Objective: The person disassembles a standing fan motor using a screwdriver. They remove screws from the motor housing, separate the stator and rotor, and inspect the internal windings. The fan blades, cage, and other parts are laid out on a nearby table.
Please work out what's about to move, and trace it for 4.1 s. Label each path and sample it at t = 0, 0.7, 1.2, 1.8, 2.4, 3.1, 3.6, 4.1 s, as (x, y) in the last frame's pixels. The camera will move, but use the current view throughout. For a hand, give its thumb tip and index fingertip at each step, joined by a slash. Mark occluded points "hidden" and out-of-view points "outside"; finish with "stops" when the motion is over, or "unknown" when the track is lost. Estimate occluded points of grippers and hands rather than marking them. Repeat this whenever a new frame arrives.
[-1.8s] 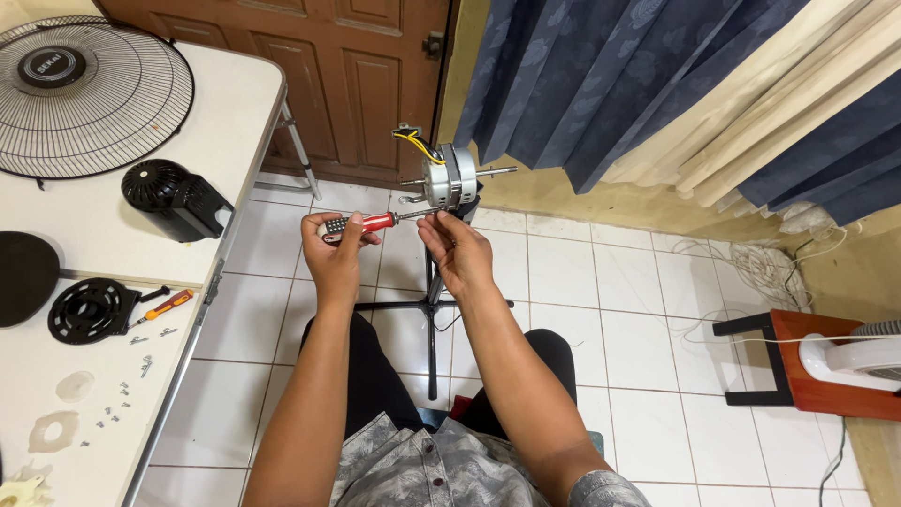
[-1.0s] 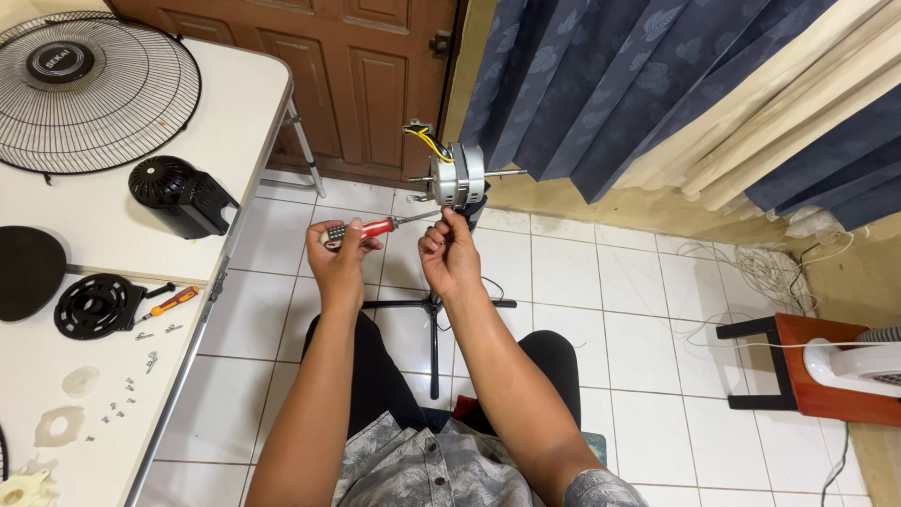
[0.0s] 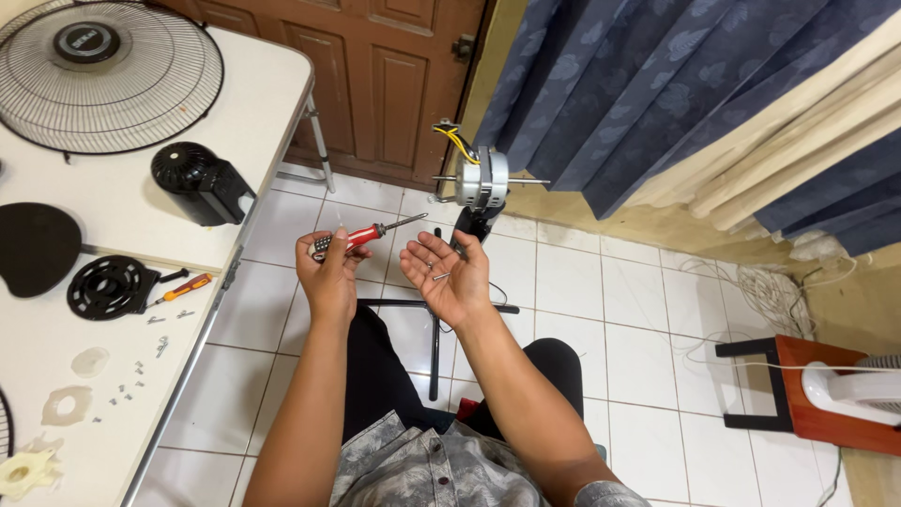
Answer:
red-handled screwdriver: (363, 235) (236, 321) (174, 354) (209, 300) (203, 250) (201, 247) stops
small bunch of silver screws: (436, 272) (328, 286) hidden hidden hidden hidden hidden hidden
left hand: (340, 231)/(328, 233) (218, 323)/(211, 328) (162, 371)/(171, 362) (241, 316)/(239, 303) (169, 329)/(159, 318) (166, 330)/(163, 320) (170, 331)/(166, 321) (163, 346)/(160, 334)
right hand: (457, 234)/(425, 241) (334, 277)/(326, 261) (233, 303)/(233, 309) (224, 314)/(243, 312) (224, 260)/(236, 250) (228, 260)/(243, 243) (228, 254)/(249, 232) (246, 284)/(237, 283)

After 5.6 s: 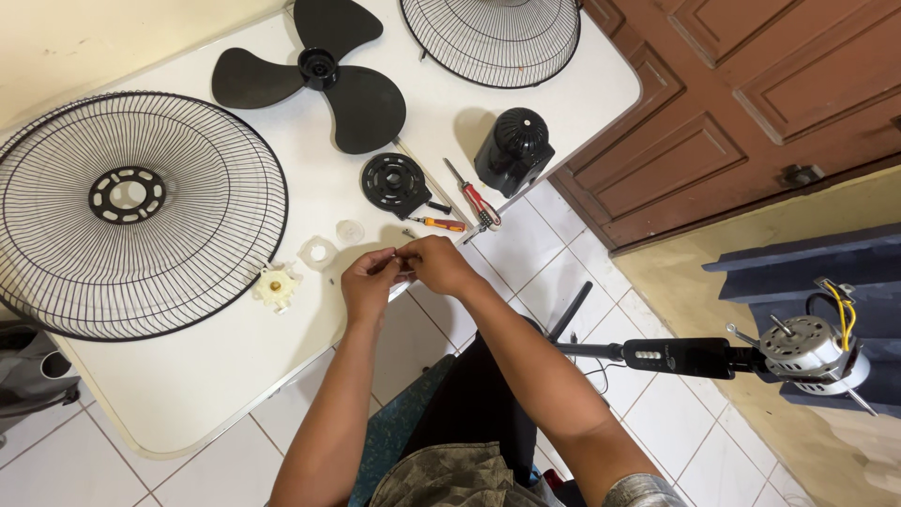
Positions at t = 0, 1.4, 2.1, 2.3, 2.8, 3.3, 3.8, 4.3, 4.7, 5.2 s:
motor stator with rear housing and yellow wires: (801, 346) (801, 346) (801, 346) (801, 346) (801, 346) (801, 346) (801, 346) (783, 329) (777, 324) (779, 333)
motor front housing with rotor shaft: (839, 372) (839, 372) (839, 372) (839, 372) (839, 372) (839, 372) (839, 372) (806, 349) (810, 336) (815, 337)
small bunch of silver screws: hidden (386, 288) (393, 272) (406, 261) stops
left hand: (395, 261)/(394, 250) (385, 277)/(386, 273) (387, 279)/(389, 274) (388, 279)/(388, 274) (423, 265)/(423, 257) (573, 288)/(576, 276) (776, 347)/(753, 298) (802, 334)/(791, 302) (787, 350)/(779, 296) (791, 375)/(773, 306)
right hand: (412, 260)/(401, 254) (402, 275)/(399, 268) (424, 271)/(414, 264) (427, 272)/(419, 264) (494, 264)/(486, 254) (656, 332)/(655, 318) (837, 430)/(844, 421) (760, 377)/(788, 359) (771, 358)/(770, 338) (799, 367)/(779, 340)

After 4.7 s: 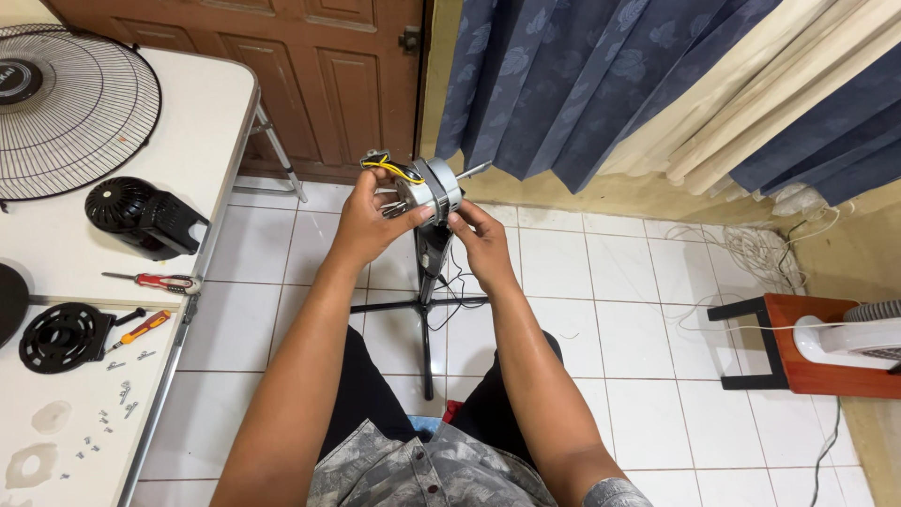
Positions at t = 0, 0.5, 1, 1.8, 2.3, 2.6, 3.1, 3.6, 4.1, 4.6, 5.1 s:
motor stator with rear housing and yellow wires: (421, 193) (425, 199) (438, 207) (446, 212) (454, 214) stops
left hand: (427, 212)/(398, 173) (451, 225)/(396, 186) (405, 191)/(412, 194) (433, 194)/(431, 171) (445, 205)/(439, 177) (449, 206)/(437, 181) (452, 215)/(438, 189) (452, 220)/(437, 186) stops
right hand: (450, 217)/(449, 199) (467, 208)/(455, 194) (478, 196)/(462, 192) (484, 192)/(467, 192) (491, 233)/(481, 188) (429, 250)/(479, 190) (431, 238)/(480, 200) stops

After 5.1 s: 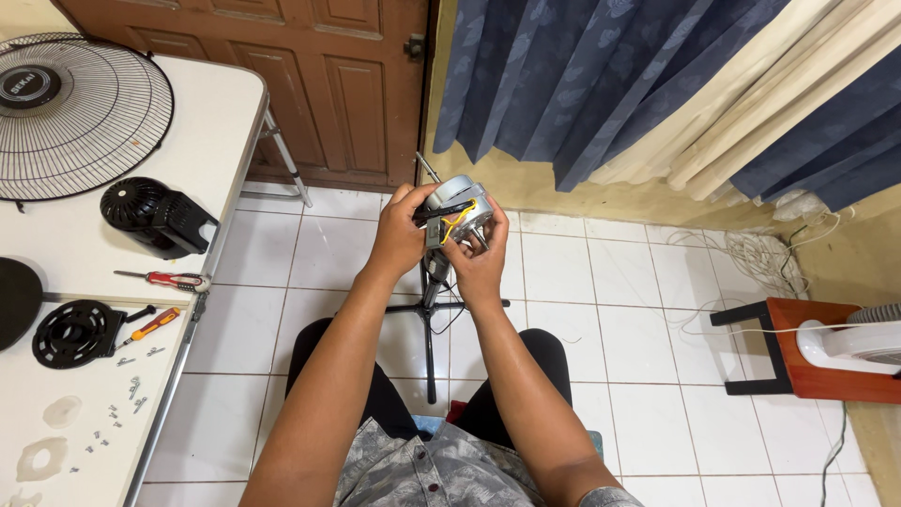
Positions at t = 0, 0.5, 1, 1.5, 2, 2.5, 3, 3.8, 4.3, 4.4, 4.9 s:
left hand: (454, 220)/(442, 188) (456, 221)/(443, 191) (453, 220)/(443, 193) (452, 223)/(441, 194) (452, 224)/(441, 194) (453, 222)/(441, 193) (453, 221)/(439, 191) (453, 221)/(437, 190) (447, 200)/(442, 177) (454, 198)/(449, 172) (454, 191)/(459, 179)

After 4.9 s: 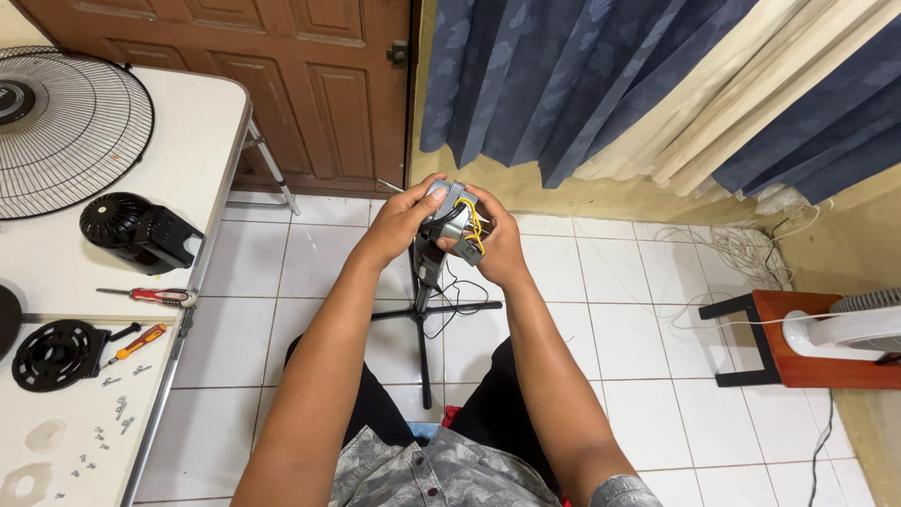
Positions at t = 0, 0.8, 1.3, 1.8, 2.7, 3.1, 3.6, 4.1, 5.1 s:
motor stator with rear housing and yellow wires: (456, 220) (460, 224) (465, 227) (469, 227) (463, 227) (462, 229) (454, 232) (452, 232) (444, 242)
left hand: (438, 193)/(444, 180) (439, 190)/(446, 176) (438, 186)/(447, 174) (437, 185)/(448, 173) (426, 180)/(436, 173) (426, 180)/(436, 174) (422, 179)/(436, 173) (421, 183)/(433, 176) (418, 193)/(430, 184)
right hand: (438, 245)/(460, 188) (437, 245)/(470, 193) (448, 240)/(470, 197) (448, 248)/(478, 202) (442, 248)/(474, 197) (442, 250)/(476, 200) (430, 259)/(460, 203) (433, 265)/(459, 206) (463, 221)/(440, 215)

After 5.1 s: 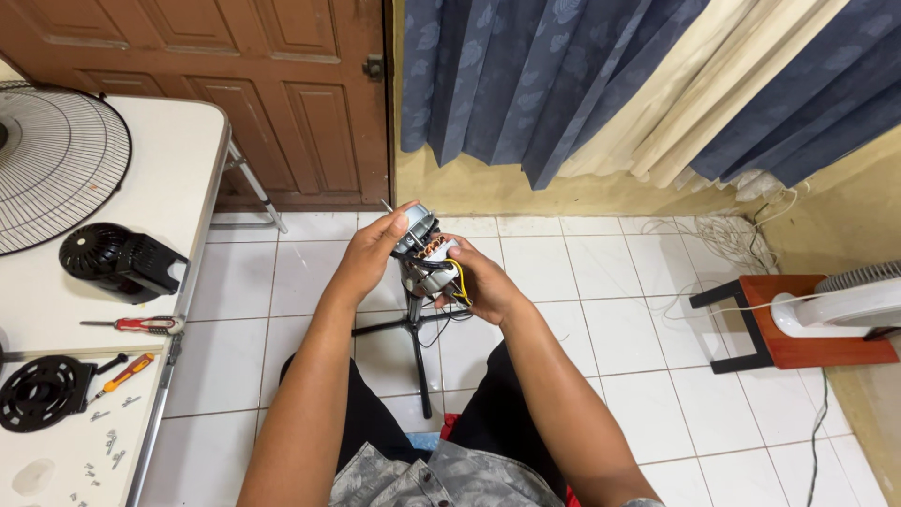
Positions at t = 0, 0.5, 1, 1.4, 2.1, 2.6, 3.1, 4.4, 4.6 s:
motor stator with rear housing and yellow wires: (434, 266) (432, 272) (434, 276) (438, 282) (443, 295) (442, 296) (441, 309) (402, 326) (403, 327)
left hand: (404, 219)/(416, 208) (404, 222)/(418, 212) (401, 263)/(390, 237) (400, 274)/(391, 256) (411, 285)/(425, 272) (413, 290)/(426, 271) (413, 297)/(426, 277) (375, 310)/(393, 307) (380, 314)/(395, 300)
right hand: (451, 245)/(428, 238) (443, 259)/(438, 239) (438, 277)/(444, 251) (441, 285)/(449, 262) (427, 300)/(453, 275) (430, 301)/(449, 276) (434, 315)/(453, 286) (386, 350)/(418, 311) (385, 352)/(422, 315)

